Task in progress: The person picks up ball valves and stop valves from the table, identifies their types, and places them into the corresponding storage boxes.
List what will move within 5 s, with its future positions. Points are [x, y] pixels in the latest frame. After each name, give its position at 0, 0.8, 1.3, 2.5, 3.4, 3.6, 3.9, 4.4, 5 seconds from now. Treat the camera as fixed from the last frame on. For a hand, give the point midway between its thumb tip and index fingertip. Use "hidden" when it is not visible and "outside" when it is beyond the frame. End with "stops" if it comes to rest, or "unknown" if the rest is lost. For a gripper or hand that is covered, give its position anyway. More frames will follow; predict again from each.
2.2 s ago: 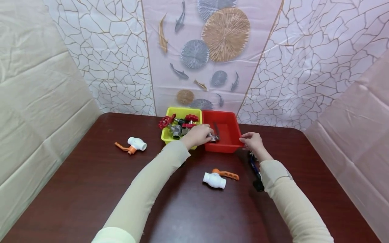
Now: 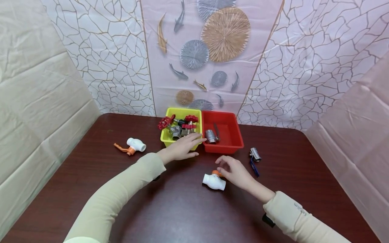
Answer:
white plastic ball valve with orange handle: [215, 181] [210, 180] [210, 180] [209, 179] [212, 164] [213, 161] [214, 157] [215, 147] [218, 132]
right hand: [221, 166] [211, 179] [210, 180] [208, 179] [211, 164] [212, 161] [213, 156] [213, 145] [216, 128]

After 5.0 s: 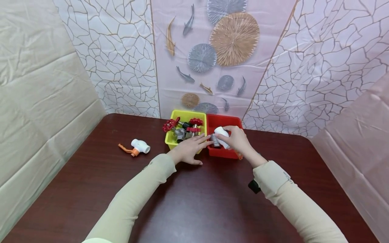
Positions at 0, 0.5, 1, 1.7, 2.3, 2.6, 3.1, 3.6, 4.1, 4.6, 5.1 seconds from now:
white plastic ball valve with orange handle: [223, 136] [226, 128] [225, 126] [225, 129] [222, 130] [220, 130] [218, 129] stops
right hand: [222, 132] [224, 124] [226, 122] [227, 126] [225, 127] [223, 129] stops

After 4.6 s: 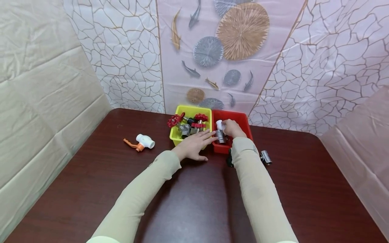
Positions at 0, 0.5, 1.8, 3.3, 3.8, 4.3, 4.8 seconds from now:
right hand: [227, 126] [227, 127] [245, 129] [258, 139] [256, 142] stops

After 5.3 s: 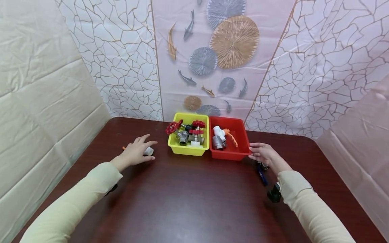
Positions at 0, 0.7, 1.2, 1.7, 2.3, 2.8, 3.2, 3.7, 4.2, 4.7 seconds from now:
white plastic ball valve with orange handle: [147, 151] [149, 151] [148, 150] [148, 148] [147, 136] [157, 119] [178, 122] [206, 134] [218, 140] [226, 143]
left hand: [160, 149] [162, 151] [160, 149] [159, 148] [157, 135] [167, 118] [189, 124] [215, 136] [226, 144] [234, 146]

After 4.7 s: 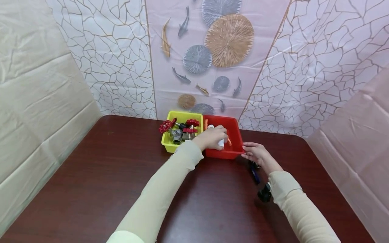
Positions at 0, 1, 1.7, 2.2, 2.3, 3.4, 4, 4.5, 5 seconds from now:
white plastic ball valve with orange handle: [221, 142] [226, 145] [229, 146] [230, 147] [230, 147] [227, 144] stops
left hand: [228, 145] [234, 149] [237, 148] [237, 148] [237, 148] [229, 148] [221, 144] [213, 145] [208, 149]

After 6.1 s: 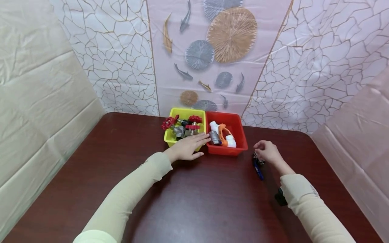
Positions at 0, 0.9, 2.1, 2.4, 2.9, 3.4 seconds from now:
metal ball valve with blue handle: [258, 161] [258, 161] [258, 159] [258, 158] [257, 154] [260, 145]
right hand: [258, 148] [257, 151] [257, 154] [258, 153] [257, 149] [260, 140]

